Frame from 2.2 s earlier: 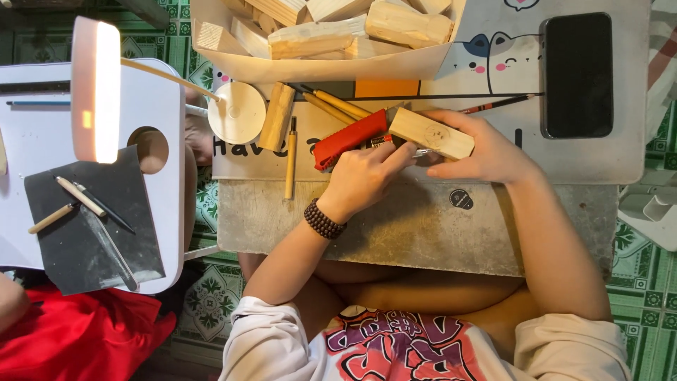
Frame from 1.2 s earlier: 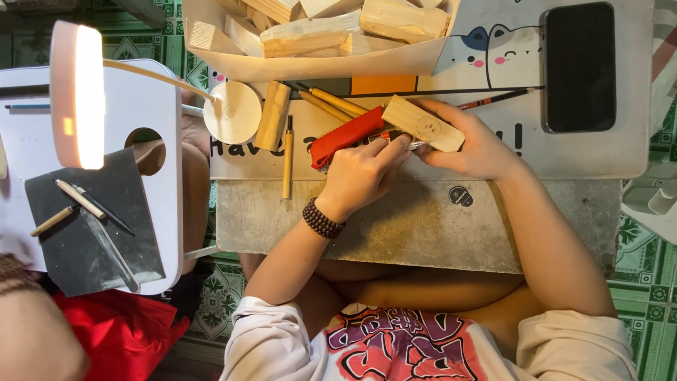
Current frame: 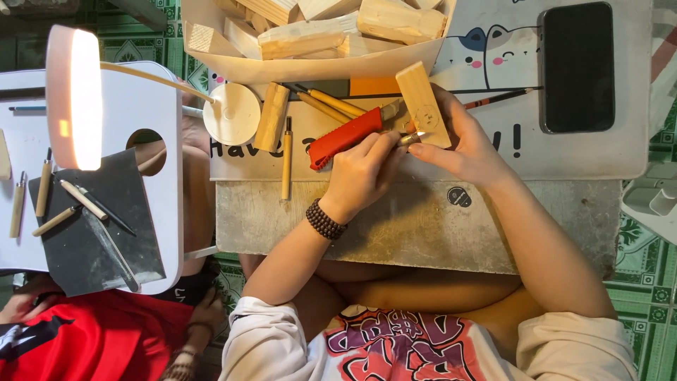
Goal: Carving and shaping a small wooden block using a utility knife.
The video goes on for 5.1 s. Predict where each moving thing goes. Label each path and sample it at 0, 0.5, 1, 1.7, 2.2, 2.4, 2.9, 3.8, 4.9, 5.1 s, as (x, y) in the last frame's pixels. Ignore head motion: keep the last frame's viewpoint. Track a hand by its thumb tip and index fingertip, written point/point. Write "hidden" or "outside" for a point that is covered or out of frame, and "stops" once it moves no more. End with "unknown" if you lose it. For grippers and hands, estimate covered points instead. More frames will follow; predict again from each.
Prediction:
small wooden block with drawn face: (423, 105) (423, 107) (425, 116) (435, 113) (441, 108) (440, 107) (442, 107) (448, 106) (429, 105) (430, 107)
wood-handled carving knife with metal collar: (406, 140) (402, 137) (406, 141) (409, 143) (417, 138) (417, 136) (418, 134) (420, 128) (413, 133) (414, 134)
left hand: (401, 148)/(400, 141) (397, 146)/(397, 138) (400, 149)/(402, 144) (406, 152)/(404, 145) (405, 155)/(413, 137) (405, 154)/(411, 137) (402, 156)/(409, 141) (400, 147)/(407, 125) (404, 148)/(407, 137) (404, 149)/(407, 138)
right hand: (412, 151)/(421, 86) (418, 152)/(419, 106) (418, 152)/(420, 114) (413, 151)/(417, 101) (413, 142)/(422, 96) (412, 138)/(420, 99) (409, 132)/(434, 81) (420, 118)/(471, 74) (414, 140)/(415, 90) (415, 139)/(414, 90)

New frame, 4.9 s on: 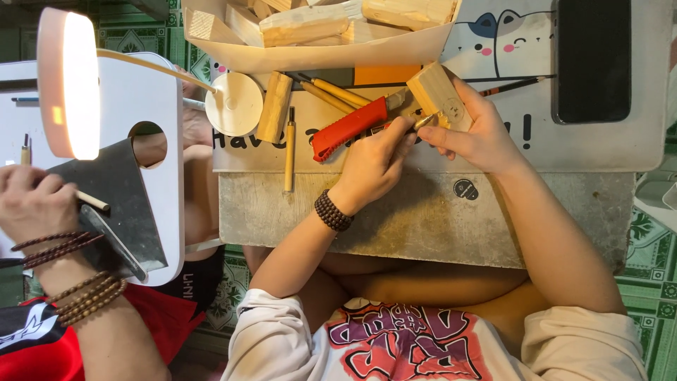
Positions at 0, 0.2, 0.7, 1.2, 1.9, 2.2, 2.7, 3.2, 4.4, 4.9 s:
small wooden block with drawn face: (437, 94) (438, 96) (438, 104) (435, 112) (439, 123) (439, 133) (439, 101) stops
wood-handled carving knife with metal collar: (420, 124) (421, 125) (421, 127) (422, 134) (422, 144) (405, 125) (424, 134) (422, 130) stops
left hand: (410, 139)/(413, 127) (410, 140)/(413, 129) (391, 153)/(405, 134) (393, 162)/(407, 140) (401, 154)/(412, 145) (418, 148)/(407, 102) (416, 144)/(421, 130) (417, 142)/(420, 133) (409, 145)/(405, 151) (412, 140)/(418, 160)
right hand: (421, 130)/(422, 79) (421, 130)/(421, 79) (421, 132)/(427, 72) (419, 141)/(419, 84) (433, 167)/(418, 100) (438, 163)/(429, 116) (416, 157)/(429, 78) (417, 140)/(435, 75) (418, 122)/(467, 74) (413, 124)/(457, 67)

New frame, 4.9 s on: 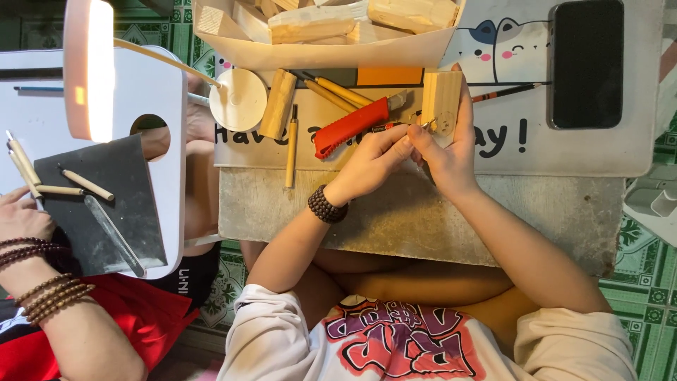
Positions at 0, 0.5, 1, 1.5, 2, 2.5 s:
wood-handled carving knife with metal collar: (424, 127) (426, 125) (426, 122) (426, 124) (423, 121) (422, 113)
left hand: (413, 138)/(417, 159) (409, 142)/(403, 147) (412, 143)/(406, 144) (414, 139)/(409, 159) (409, 140)/(402, 145) (407, 136)/(410, 131)
right hand: (414, 123)/(457, 69) (413, 124)/(460, 67) (414, 116)/(455, 68) (414, 123)/(430, 66) (411, 122)/(440, 65) (415, 111)/(462, 71)

